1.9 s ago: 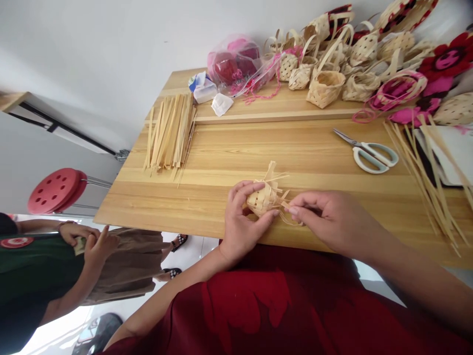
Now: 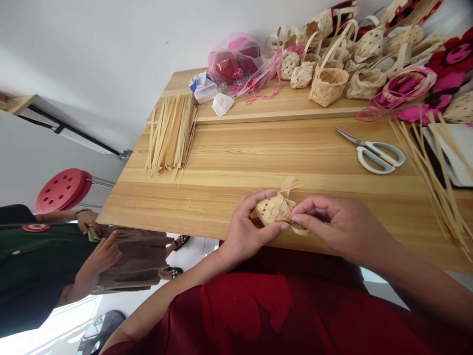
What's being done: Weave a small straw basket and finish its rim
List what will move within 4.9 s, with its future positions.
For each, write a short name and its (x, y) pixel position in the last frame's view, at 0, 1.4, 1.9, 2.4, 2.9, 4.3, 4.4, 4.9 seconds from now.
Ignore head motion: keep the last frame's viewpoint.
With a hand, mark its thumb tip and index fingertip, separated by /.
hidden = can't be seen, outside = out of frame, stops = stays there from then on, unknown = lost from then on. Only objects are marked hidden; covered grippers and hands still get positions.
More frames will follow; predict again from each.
left hand: (288, 226)/(275, 194) (295, 233)/(283, 198) (292, 229)/(282, 196) (289, 227)/(276, 194) (290, 229)/(281, 207) (255, 194)/(257, 200) (254, 193)/(255, 200) (255, 185)/(262, 193)
right hand: (293, 216)/(294, 222) (291, 215)/(299, 219) (298, 214)/(304, 223) (297, 211)/(299, 219) (292, 220)/(296, 227) (277, 218)/(282, 215) (276, 217)/(281, 219) (277, 221)/(280, 221)

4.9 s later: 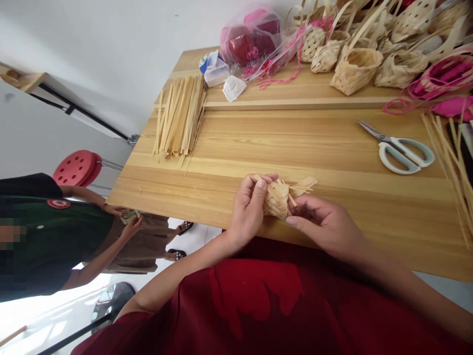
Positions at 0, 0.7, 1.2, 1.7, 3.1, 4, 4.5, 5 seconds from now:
small unfinished woven straw basket: (277, 198) (287, 203) (288, 213) (294, 229) (301, 221) (301, 221) (296, 222) (294, 221)
left hand: (265, 178)/(270, 186) (274, 186)/(284, 201) (283, 198)/(283, 205) (302, 202)/(296, 208) (313, 189)/(299, 198) (316, 204)/(303, 204) (315, 211)/(301, 208) (312, 209)/(302, 207)
right hand: (285, 216)/(287, 216) (287, 214)/(297, 223) (292, 224)/(302, 233) (354, 201)/(353, 197) (307, 205)/(311, 208) (312, 193)/(318, 201) (309, 208)/(312, 207) (307, 200)/(313, 204)

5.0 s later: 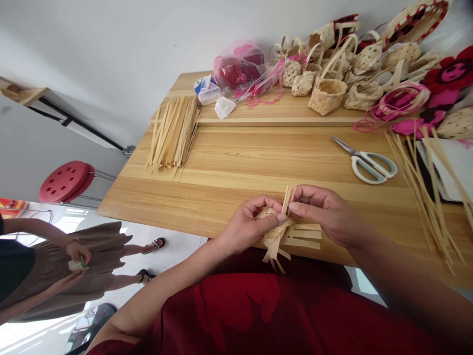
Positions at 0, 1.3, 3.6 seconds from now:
small unfinished woven straw basket: (274, 228) (261, 214) (244, 227)
left hand: (289, 216)/(282, 214) (262, 210)/(265, 194) (262, 242)/(256, 205)
right hand: (283, 208)/(291, 211) (370, 176)/(372, 174) unknown

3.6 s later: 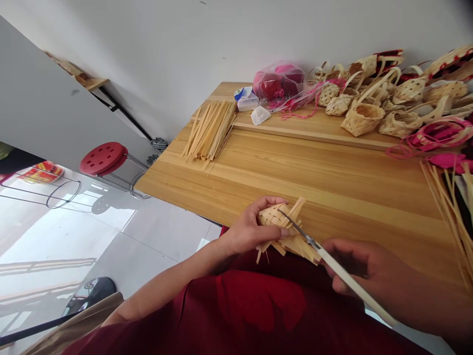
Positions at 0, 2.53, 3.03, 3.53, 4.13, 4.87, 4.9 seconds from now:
small unfinished woven straw basket: (275, 221) (283, 225) (286, 207) (287, 213) (287, 214) (274, 200) (275, 199)
scissors with white and mint handles: hidden (328, 256) (333, 252) (338, 249) (336, 249) (344, 204) (351, 203)
left hand: (294, 235)/(287, 205) (301, 228)/(292, 211) (301, 210)/(293, 194) (303, 220)/(294, 199) (304, 221)/(295, 201) (283, 204)/(272, 187) (282, 203)/(272, 187)

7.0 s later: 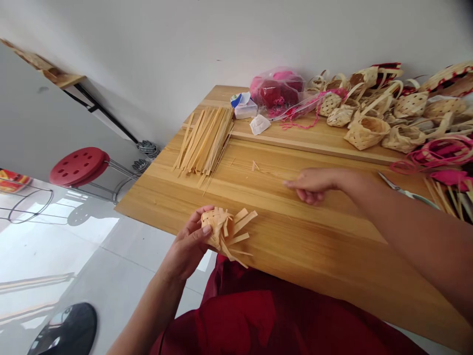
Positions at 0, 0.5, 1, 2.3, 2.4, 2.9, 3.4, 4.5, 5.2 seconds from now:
small unfinished woven straw basket: (217, 226) (244, 229) (279, 231) (316, 258) (315, 258) (307, 252) (312, 257) (309, 256) (306, 250)
left hand: (215, 224)/(214, 208) (247, 237)/(241, 207) (297, 259)/(265, 218) (335, 289)/(317, 245) (334, 289)/(314, 243) (328, 275)/(302, 234) (333, 282)/(302, 239) (322, 274)/(298, 235) (329, 273)/(302, 231)
right hand: (270, 177)/(290, 190) (272, 192)/(278, 198) (318, 256)/(309, 243) (343, 276)/(338, 282) (340, 274)/(335, 278) (338, 272)/(332, 267) (329, 267)/(331, 268) (330, 273)/(332, 272) (331, 274)/(334, 277)

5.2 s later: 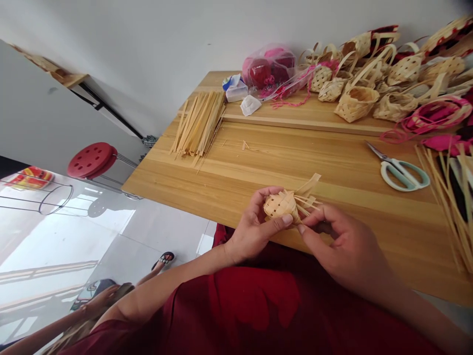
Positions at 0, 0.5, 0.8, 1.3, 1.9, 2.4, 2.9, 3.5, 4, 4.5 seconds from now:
small unfinished woven straw basket: (282, 207) (287, 206) (287, 208) (286, 204) (284, 205) (287, 201) (288, 205) (286, 205) (289, 207) (292, 205)
left hand: (295, 219)/(280, 193) (300, 216)/(283, 188) (302, 220)/(283, 192) (297, 216)/(283, 184) (295, 217)/(284, 184) (298, 214)/(286, 181) (298, 217)/(285, 186) (294, 218)/(284, 185) (298, 225)/(288, 187) (301, 220)/(290, 186)
right hand: (302, 226)/(305, 228) (307, 224)/(310, 228) (308, 228)/(313, 232) (305, 228)/(305, 209) (302, 225)/(293, 213) (303, 225)/(296, 211) (306, 231)/(299, 213) (307, 229)/(294, 214) (311, 233)/(296, 220) (310, 229)/(298, 218)

